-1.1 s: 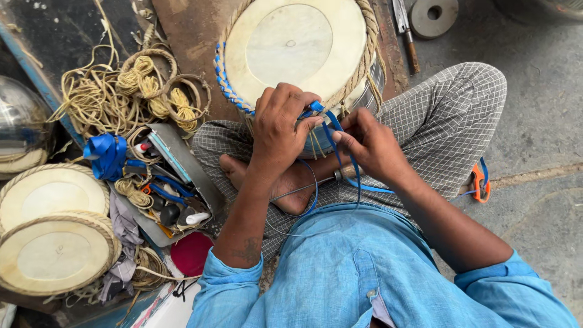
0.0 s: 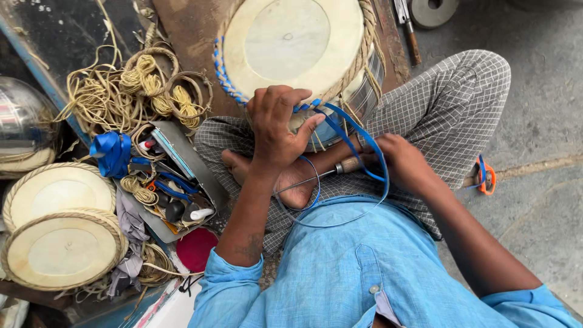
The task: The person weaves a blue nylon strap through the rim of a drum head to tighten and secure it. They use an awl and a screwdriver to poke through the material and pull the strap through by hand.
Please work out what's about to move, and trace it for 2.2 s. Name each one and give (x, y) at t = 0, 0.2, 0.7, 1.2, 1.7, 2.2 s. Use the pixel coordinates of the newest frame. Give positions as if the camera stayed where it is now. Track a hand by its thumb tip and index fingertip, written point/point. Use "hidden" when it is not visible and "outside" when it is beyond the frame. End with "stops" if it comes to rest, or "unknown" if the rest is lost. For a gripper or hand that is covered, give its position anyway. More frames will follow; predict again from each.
drum with cream head: (296, 55) (294, 56) (295, 54) (289, 62) (303, 81) (284, 64)
blue nylon strap: (357, 132) (352, 136) (347, 151) (341, 146) (337, 175) (325, 181)
wooden-handled awl: (342, 168) (341, 169) (536, 138) (322, 82) (318, 88) (353, 55)
left hand: (325, 117)/(309, 93) (323, 117)/(311, 100) (323, 129)/(306, 122) (313, 148)/(315, 144) (318, 145)/(324, 151) (296, 149)/(292, 147)
right hand: (370, 156)/(368, 148) (360, 170)/(359, 154) (569, 127)/(560, 101) (299, 56)/(301, 46) (302, 69)/(311, 61) outside/(356, 14)

